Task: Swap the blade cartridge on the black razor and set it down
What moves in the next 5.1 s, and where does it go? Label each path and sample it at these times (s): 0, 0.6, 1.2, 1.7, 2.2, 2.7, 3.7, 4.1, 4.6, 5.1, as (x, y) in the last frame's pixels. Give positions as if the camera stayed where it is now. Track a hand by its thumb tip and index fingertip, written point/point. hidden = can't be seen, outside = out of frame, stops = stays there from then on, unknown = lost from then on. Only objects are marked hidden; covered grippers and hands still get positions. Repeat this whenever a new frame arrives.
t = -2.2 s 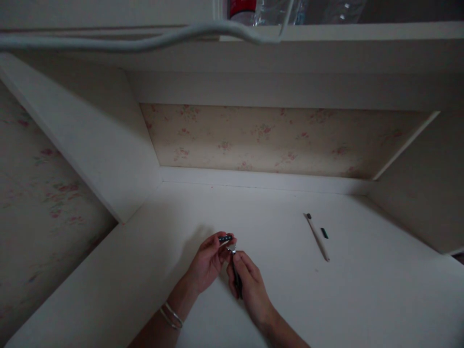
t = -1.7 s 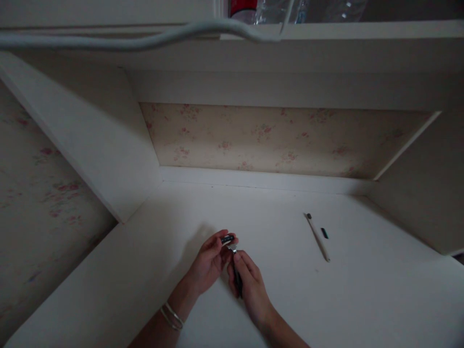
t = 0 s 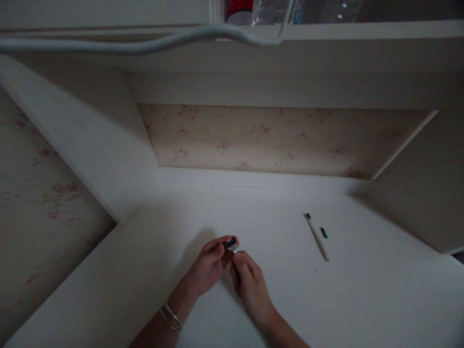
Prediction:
left hand: (223, 246)/(228, 238) (224, 248)/(228, 239) (224, 249)/(229, 240) (224, 251)/(227, 240) (224, 251)/(227, 240) (223, 251)/(227, 241) (221, 254)/(229, 246) (222, 254)/(229, 249) (223, 251)/(228, 244) (222, 254)/(226, 244)
right hand: (236, 253)/(232, 269) (235, 254)/(233, 272) (235, 253)/(232, 269) (235, 252)/(233, 271) (235, 252)/(234, 270) (234, 252)/(233, 271) (234, 254)/(227, 272) (232, 258)/(224, 275) (234, 258)/(226, 275) (234, 256)/(231, 276)

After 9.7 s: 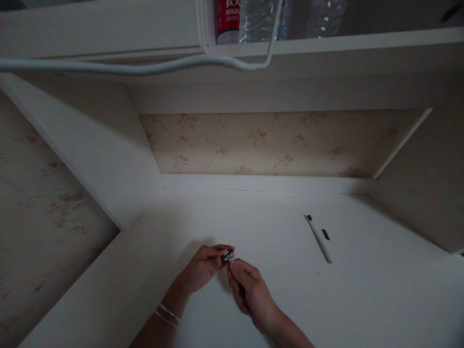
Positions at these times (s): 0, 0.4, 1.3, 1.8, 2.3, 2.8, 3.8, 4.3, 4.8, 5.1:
left hand: (221, 260)/(227, 254) (221, 261)/(227, 253) (221, 263)/(226, 256) (221, 262)/(227, 255) (220, 260)/(225, 251) (220, 261)/(223, 251) (221, 259)/(223, 249) stops
right hand: (231, 260)/(233, 279) (231, 260)/(232, 279) (232, 261)/(226, 276) (233, 262)/(223, 272) (233, 261)/(226, 274) (232, 260)/(231, 279) (233, 261)/(231, 281) (237, 257)/(235, 276) (236, 261)/(233, 280) (235, 261)/(233, 279)

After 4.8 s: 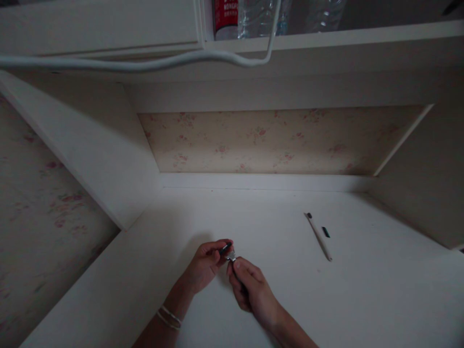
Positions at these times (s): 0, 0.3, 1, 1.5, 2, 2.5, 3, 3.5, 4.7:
black razor handle: (241, 283) (241, 283) (241, 282) (241, 284) (243, 286) (242, 289) (242, 275) (239, 274) (309, 233)
dark razor blade cartridge: (225, 249) (226, 250) (228, 251) (227, 253) (226, 258) (225, 258) (225, 248) (229, 243) (302, 216)
left hand: (219, 254)/(221, 244) (219, 254)/(223, 245) (222, 257)/(225, 248) (221, 261)/(225, 253) (221, 263)/(225, 258) (218, 264)/(222, 256) (218, 254)/(223, 244) (227, 248)/(229, 244) (236, 254)/(238, 248)
right hand: (236, 259)/(233, 278) (235, 259)/(233, 277) (235, 257)/(235, 278) (234, 258)/(229, 274) (235, 261)/(226, 276) (235, 265)/(225, 279) (232, 263)/(227, 261) (236, 251)/(225, 260) (305, 229)/(305, 230)

